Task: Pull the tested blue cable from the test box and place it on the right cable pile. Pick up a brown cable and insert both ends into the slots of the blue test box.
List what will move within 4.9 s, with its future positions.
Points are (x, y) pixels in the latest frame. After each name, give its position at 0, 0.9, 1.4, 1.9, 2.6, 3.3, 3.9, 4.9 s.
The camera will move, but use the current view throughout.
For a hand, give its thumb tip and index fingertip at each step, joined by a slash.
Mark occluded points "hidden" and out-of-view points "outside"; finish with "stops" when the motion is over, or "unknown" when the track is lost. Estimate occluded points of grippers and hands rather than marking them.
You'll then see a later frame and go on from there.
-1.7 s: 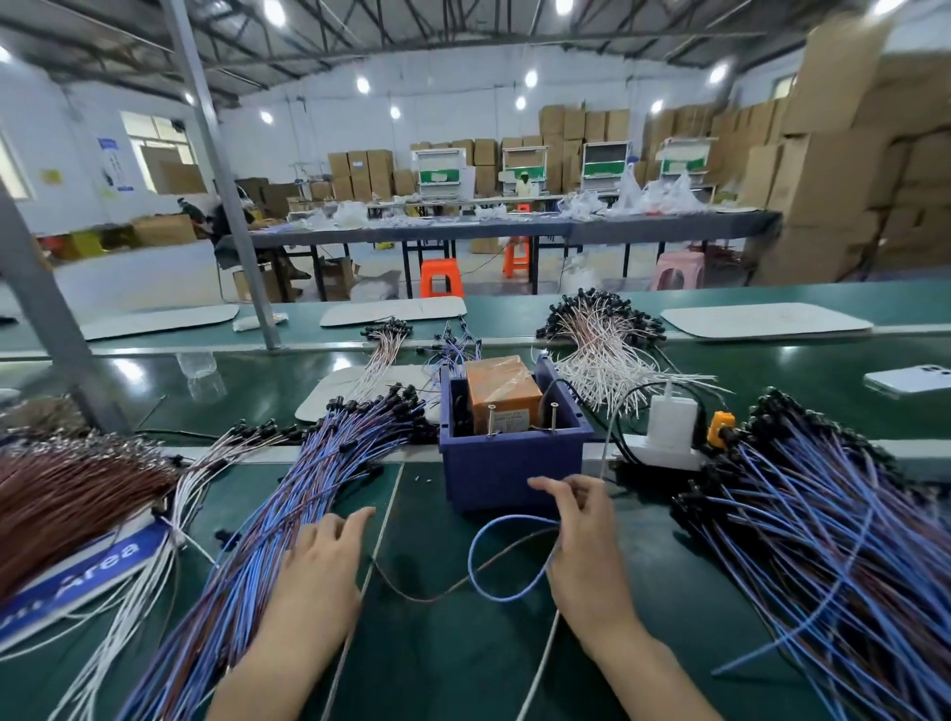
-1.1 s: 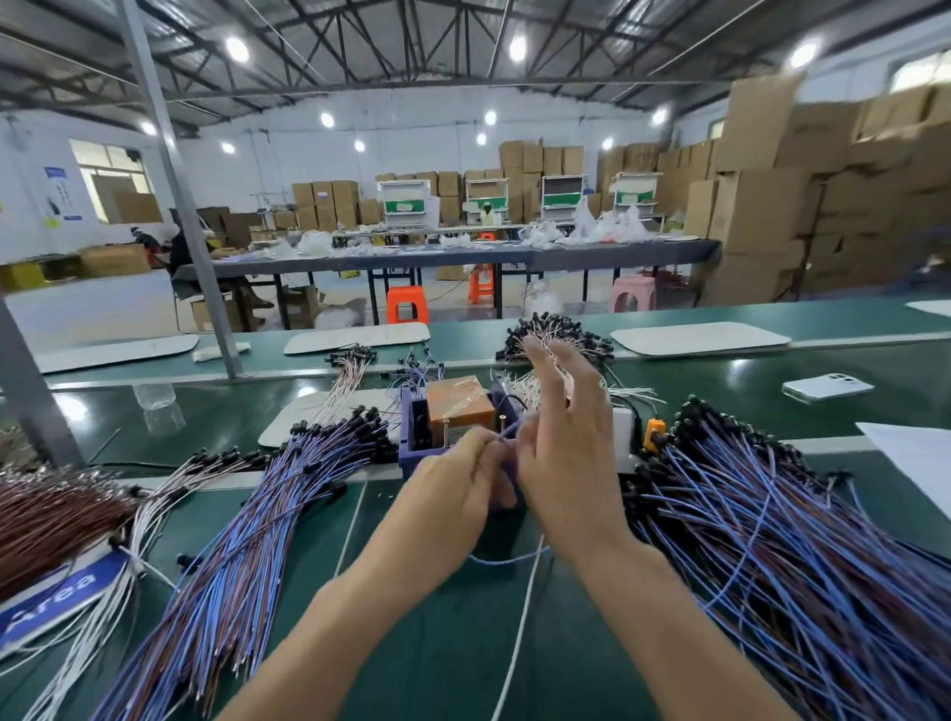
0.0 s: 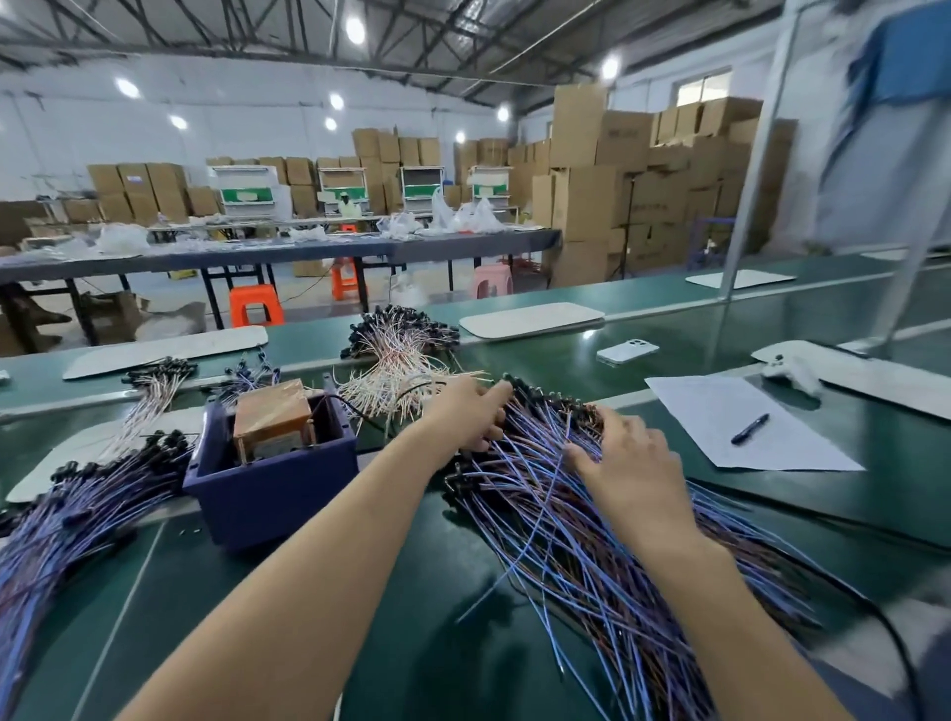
blue and brown two-wire cable: hidden hidden hidden hidden hidden hidden (162, 533) (353, 602)
left hand: (508, 382)/(504, 413) (229, 539)/(242, 518) (218, 541)/(231, 518) (218, 538)/(232, 515) (86, 553)/(56, 544) (55, 532)/(63, 498) (229, 528)/(246, 486) (248, 517)/(284, 511)
right hand: (568, 438)/(595, 410) (254, 542)/(240, 529) (249, 542)/(241, 558) (245, 536)/(237, 556) (255, 534)/(234, 541) (237, 527)/(241, 484) (307, 483)/(295, 465) (382, 465)/(365, 452)

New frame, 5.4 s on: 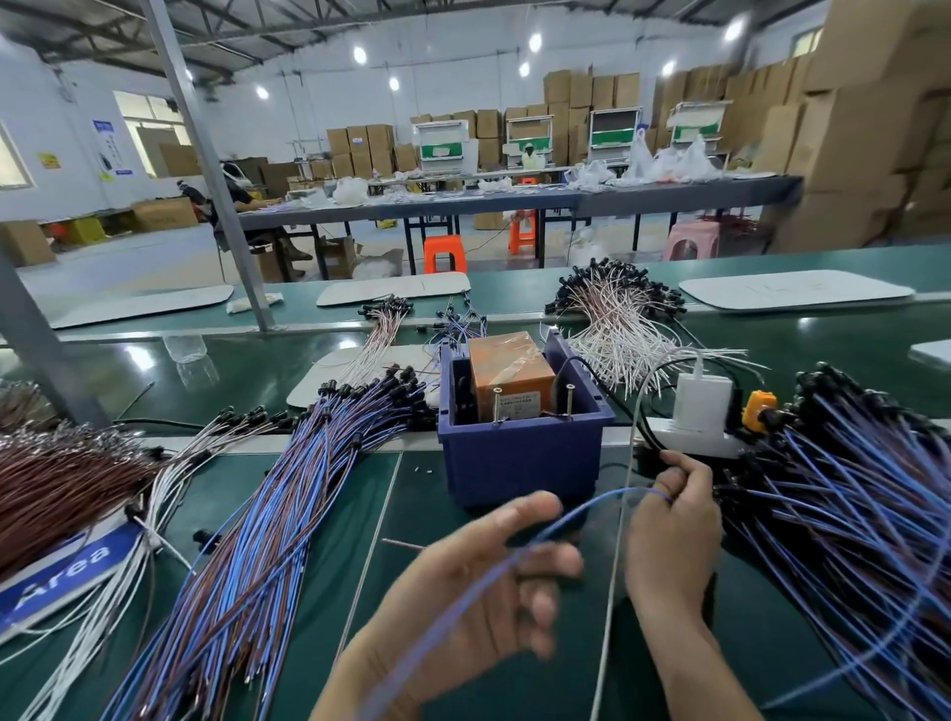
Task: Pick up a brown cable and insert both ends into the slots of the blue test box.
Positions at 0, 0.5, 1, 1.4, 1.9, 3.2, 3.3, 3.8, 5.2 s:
blue and brown two-wire cable: (513, 559) (527, 467) (624, 636) (605, 648) (611, 594) (643, 632) (643, 631) (674, 635) (635, 598)
left hand: (534, 513)/(574, 499) (406, 477)/(461, 435) (495, 479)/(496, 595) (511, 488)/(484, 590) (482, 476)/(534, 526) (541, 517)/(552, 541) (538, 517)/(546, 542) (542, 570)/(568, 583) (530, 504)/(555, 505)
right hand: (685, 478)/(667, 456) (689, 449)/(643, 448) (538, 455)/(504, 516) (480, 527)/(458, 535) (524, 490)/(507, 503) (577, 458)/(553, 439) (578, 460)/(558, 440) (611, 452)/(604, 439) (541, 483)/(541, 449)

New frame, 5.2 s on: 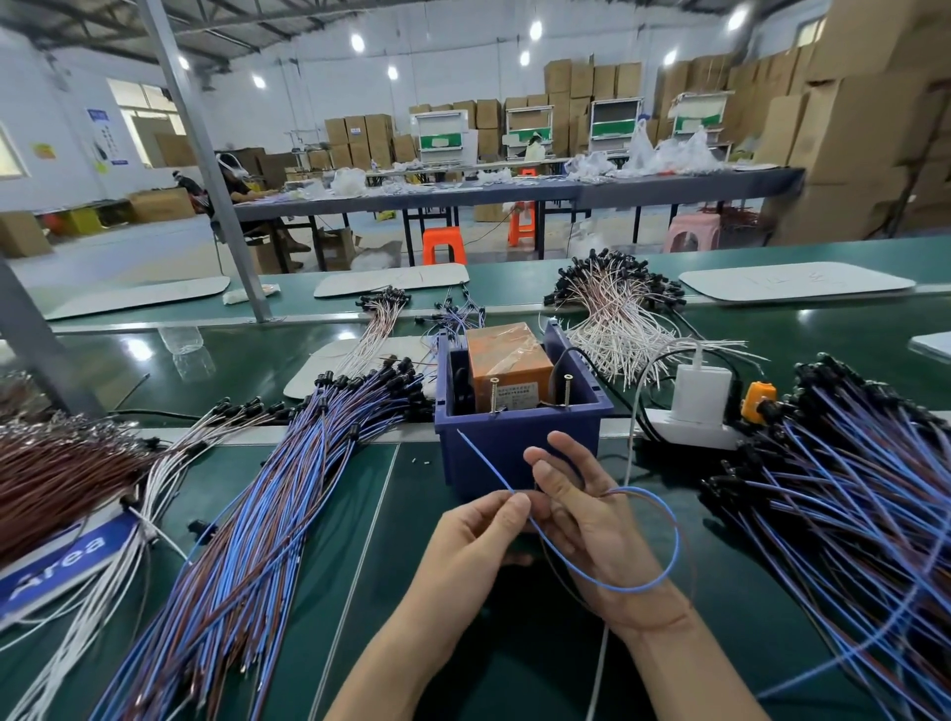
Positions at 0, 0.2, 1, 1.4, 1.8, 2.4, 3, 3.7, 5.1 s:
blue and brown two-wire cable: (632, 589) (625, 584) (625, 583) (618, 572) (606, 571) (613, 591) (611, 588) (595, 577) (607, 584)
left hand: (526, 495)/(553, 496) (520, 493)/(547, 496) (525, 490)/(548, 495) (514, 489)/(539, 490) (508, 485)/(534, 487) (528, 496)/(553, 500) (518, 492)/(548, 502) (499, 486)/(518, 498) (512, 489)/(529, 505)
right hand: (538, 474)/(538, 441) (534, 465)/(518, 444) (542, 466)/(526, 458) (551, 468)/(545, 455) (525, 478)/(511, 473) (533, 461)/(525, 474) (540, 454)/(528, 481) (537, 468)/(504, 470) (536, 471)/(525, 464)

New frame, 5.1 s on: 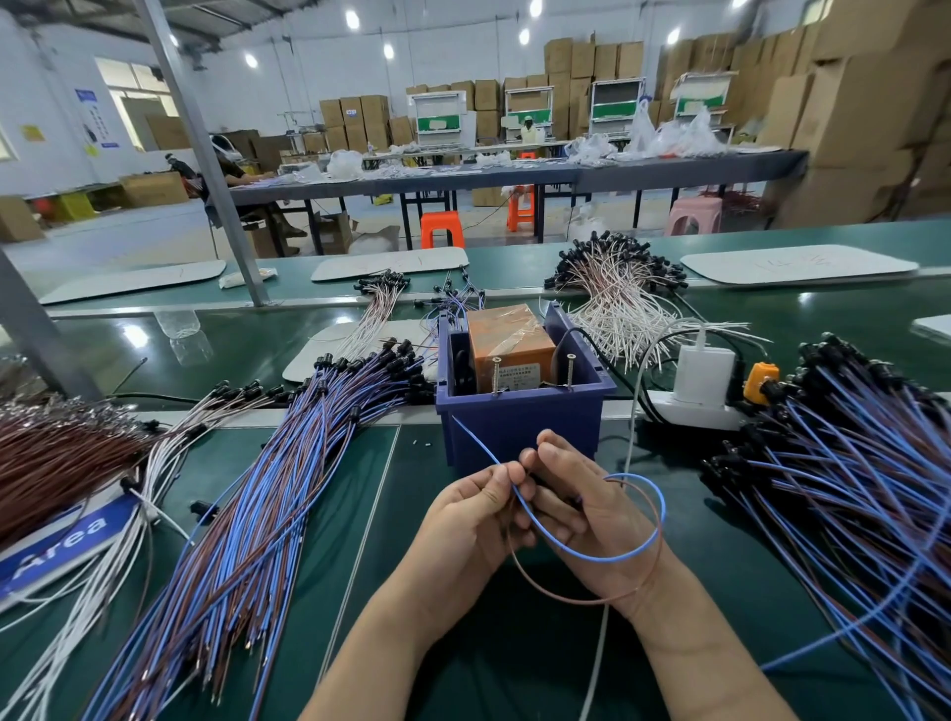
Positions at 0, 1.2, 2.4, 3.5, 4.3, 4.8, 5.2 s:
blue and brown two-wire cable: (609, 560) (593, 556) (573, 532) (560, 549) (561, 548) (562, 549) (565, 538)
left hand: (515, 468)/(531, 484) (489, 462)/(514, 474) (462, 450)/(449, 409) (463, 451)/(467, 425) (454, 452)/(463, 434) (454, 454)/(463, 434) (436, 450)/(449, 435)
right hand: (539, 450)/(528, 443) (540, 447)/(548, 439) (596, 429)/(579, 411) (581, 404)/(576, 404) (581, 408)/(573, 406) (580, 407)/(574, 406) (588, 418)/(582, 420)

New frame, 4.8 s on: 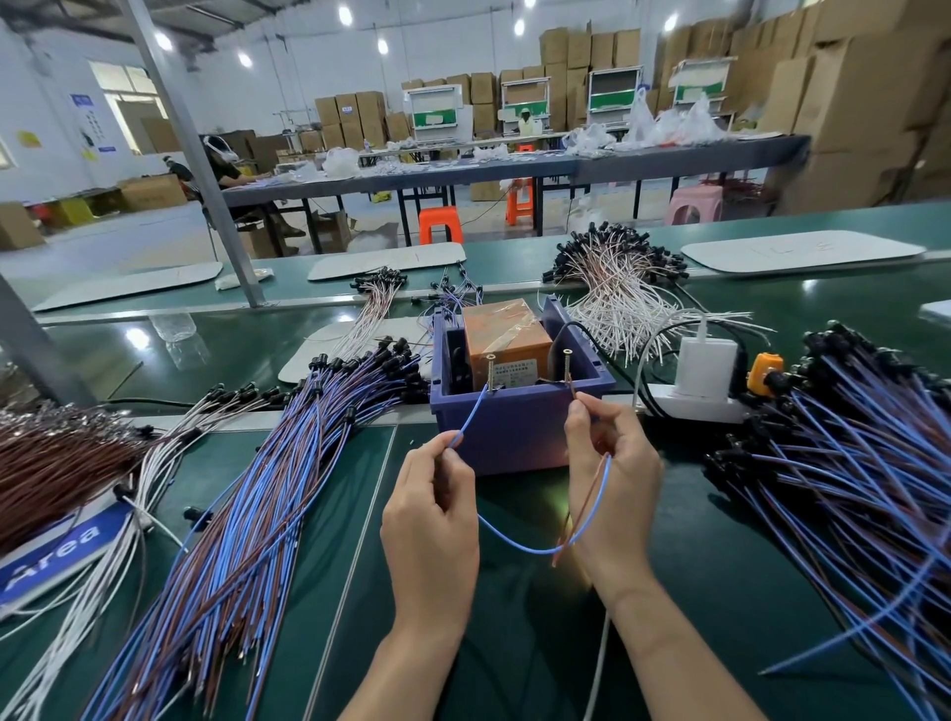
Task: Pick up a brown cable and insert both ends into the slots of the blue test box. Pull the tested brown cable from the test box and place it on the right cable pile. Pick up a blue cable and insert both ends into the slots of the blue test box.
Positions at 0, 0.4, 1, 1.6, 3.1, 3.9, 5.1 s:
blue and brown two-wire cable: (562, 550) (564, 540) (548, 518) hidden (933, 481) hidden hidden
left hand: (449, 455)/(458, 434) (430, 451)/(443, 435) (390, 449)/(404, 436) (584, 404)/(584, 393) (843, 426)/(855, 432) (320, 467)/(315, 470) (476, 526)/(475, 527)
right hand: (578, 404)/(571, 403) (586, 415)/(579, 417) (579, 421)/(566, 423) (566, 376)/(546, 319) outside (489, 499)/(470, 501) (633, 457)/(604, 451)

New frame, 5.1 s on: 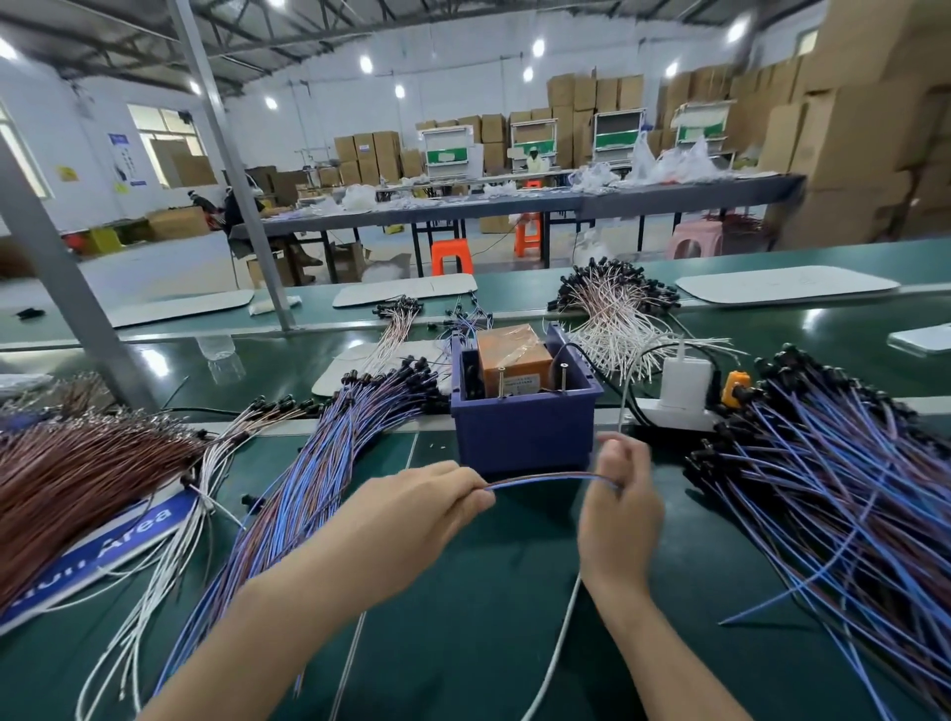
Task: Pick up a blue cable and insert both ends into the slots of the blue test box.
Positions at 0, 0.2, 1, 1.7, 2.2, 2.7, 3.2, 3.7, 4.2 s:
blue and brown two-wire cable: (513, 480) (500, 455) (593, 539) (549, 545) (554, 554) (545, 500) stops
left hand: (491, 491)/(489, 497) (454, 449)/(444, 456) (536, 482)/(553, 456) (517, 486)/(527, 440) (503, 465)/(513, 444) (450, 435)/(458, 408) (462, 427)/(469, 416) (473, 428)/(477, 423) (473, 429)/(478, 427)
right hand: (615, 448)/(592, 443) (650, 437)/(615, 456) (549, 465)/(545, 431) (532, 476)/(520, 448) (560, 451)/(565, 472) (606, 427)/(601, 407) (590, 414)/(582, 408) stops

